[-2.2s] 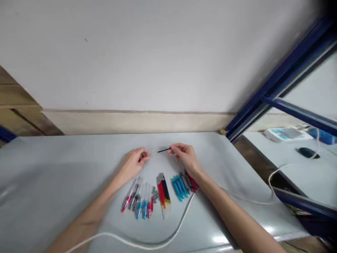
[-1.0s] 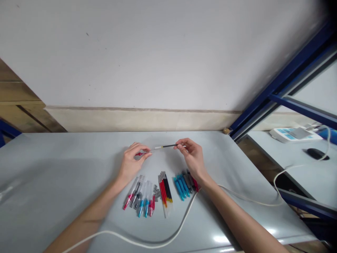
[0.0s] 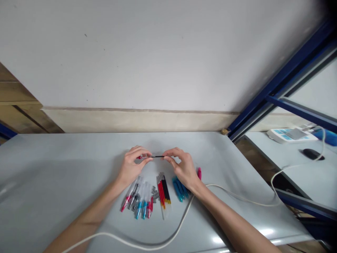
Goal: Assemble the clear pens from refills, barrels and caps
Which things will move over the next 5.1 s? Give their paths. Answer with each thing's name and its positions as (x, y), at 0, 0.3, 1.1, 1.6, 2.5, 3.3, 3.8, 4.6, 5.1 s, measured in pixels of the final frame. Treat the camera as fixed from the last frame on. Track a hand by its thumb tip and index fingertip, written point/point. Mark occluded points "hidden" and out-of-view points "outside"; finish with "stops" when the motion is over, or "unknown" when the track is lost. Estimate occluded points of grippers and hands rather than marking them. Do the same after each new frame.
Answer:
right hand: (166, 156)/(163, 157) (165, 156)/(162, 160) (156, 184)/(154, 190) (156, 183)/(153, 191) (159, 184)/(156, 193) (158, 185)/(157, 193) (168, 155)/(165, 155) (172, 151)/(171, 148) (198, 169)/(195, 166)

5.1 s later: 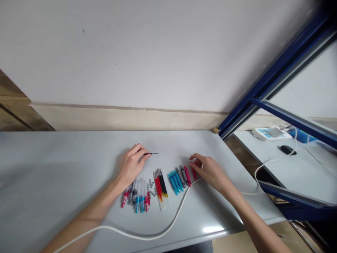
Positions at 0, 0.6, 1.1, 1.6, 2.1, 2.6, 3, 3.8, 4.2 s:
pink pen cap: (194, 171) (175, 139) (169, 148) (173, 148) (170, 150) (167, 152) (163, 154) (168, 149) (164, 153)
right hand: (192, 164)/(189, 162) (178, 134)/(175, 133) (169, 145)/(165, 150) (166, 147)/(167, 150) (166, 147)/(167, 151) (162, 153)/(160, 154) (161, 157)/(159, 153) (166, 147)/(167, 149) (161, 153)/(162, 153)

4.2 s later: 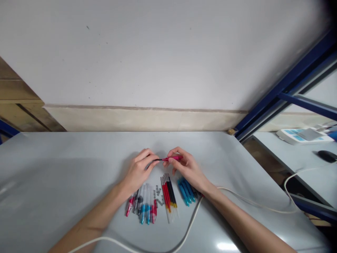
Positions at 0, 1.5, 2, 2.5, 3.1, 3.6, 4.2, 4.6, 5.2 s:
clear pen barrel with pink clip: (148, 164) (153, 157) (155, 159) (156, 158) stops
black ink refill: (157, 160) (161, 157) (163, 158) (163, 158) (166, 155) stops
clear pen barrel with pink clip: (130, 204) (130, 204) (130, 204) (130, 204) (130, 204) (130, 204) (131, 198) (142, 158) (146, 161)
left hand: (157, 160)/(161, 161) (157, 158)/(159, 156) (158, 159)/(160, 157) (156, 158)/(158, 158) (150, 152)/(154, 145) (148, 152)/(145, 160) (135, 179)/(127, 187) (146, 149)/(143, 151) (147, 149)/(145, 150)
right hand: (169, 158)/(170, 158) (171, 155)/(171, 160) (173, 153)/(176, 166) (174, 152)/(182, 168) (176, 153)/(176, 157) (181, 151)/(177, 152) (173, 163)/(171, 166) (170, 178)/(174, 180) (170, 170)/(174, 178)

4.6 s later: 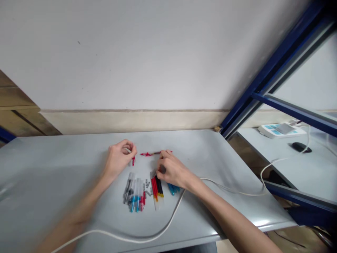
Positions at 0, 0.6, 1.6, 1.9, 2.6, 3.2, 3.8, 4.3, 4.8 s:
clear pen barrel with pink clip: (132, 155) (134, 156) (136, 159) (136, 159) (135, 159) (137, 161) (133, 158) (133, 159) (135, 160)
dark ink refill: hidden (164, 181) (162, 158) (156, 150) (156, 151) (149, 159) (144, 153) (143, 155) (145, 157)
left hand: (136, 147)/(133, 149) (136, 146)/(135, 148) (146, 158)/(147, 157) (146, 158)/(147, 157) (146, 157)/(147, 157) (145, 160)/(149, 162) (141, 155)/(144, 155) (141, 156)/(143, 158) (143, 158)/(145, 159)
right hand: (158, 172)/(161, 174) (159, 165)/(162, 172) (164, 145)/(164, 148) (167, 143)/(167, 145) (167, 143)/(167, 145) (153, 156)/(155, 163) (145, 185)/(147, 186) (146, 181)/(147, 187) (157, 157)/(154, 158)

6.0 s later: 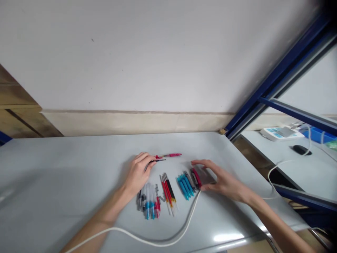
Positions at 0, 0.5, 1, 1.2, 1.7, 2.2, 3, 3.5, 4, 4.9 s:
clear pen barrel with pink clip: (149, 164) (147, 163) (147, 165) (147, 166) (148, 168) (147, 167) (153, 162) (157, 160) (152, 160) (155, 160)
dark ink refill: (158, 160) (154, 158) (157, 159) (158, 160) (159, 162) (158, 161) (162, 159) (165, 158) (164, 158) (167, 159)
pink pen cap: (197, 177) (201, 147) (191, 159) (195, 157) (178, 157) (175, 155) (170, 165) (175, 156) stops
left hand: (155, 161)/(157, 162) (153, 159)/(157, 160) (156, 160)/(158, 161) (156, 161)/(159, 162) (157, 162)/(160, 163) (156, 162)/(160, 162) (161, 169)/(169, 161) (158, 161)/(159, 158) (155, 160)/(156, 161) (158, 162)/(158, 160)
right hand: (200, 186)/(192, 162) (212, 144)/(198, 144) (187, 141)/(186, 154) (188, 142)/(186, 151) (179, 152)/(179, 149) (179, 151)/(177, 152) (173, 165)/(169, 166) (179, 151)/(178, 156) (178, 153)/(177, 150) (180, 151)/(176, 153)

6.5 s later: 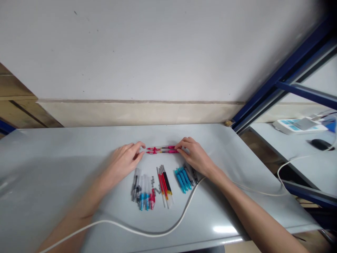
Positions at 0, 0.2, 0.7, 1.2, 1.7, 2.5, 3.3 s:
clear pen barrel with grey clip: (135, 186) (135, 186) (132, 176) (143, 155) (150, 153) stops
black ink refill: (167, 183) (167, 183) (167, 183) (172, 179) (171, 177) (177, 162) (178, 147)
left hand: (143, 153)/(145, 150) (137, 162)/(128, 165) (138, 166)/(131, 169) (147, 153)/(144, 155) (153, 152)/(155, 152) (152, 154)/(156, 153) (150, 154)/(153, 155)
right hand: (180, 148)/(175, 151) (175, 151)/(172, 154) (166, 169)/(169, 172) (167, 163)/(171, 167) (169, 159)/(171, 165) (174, 146)/(175, 154) (187, 136)/(187, 141)

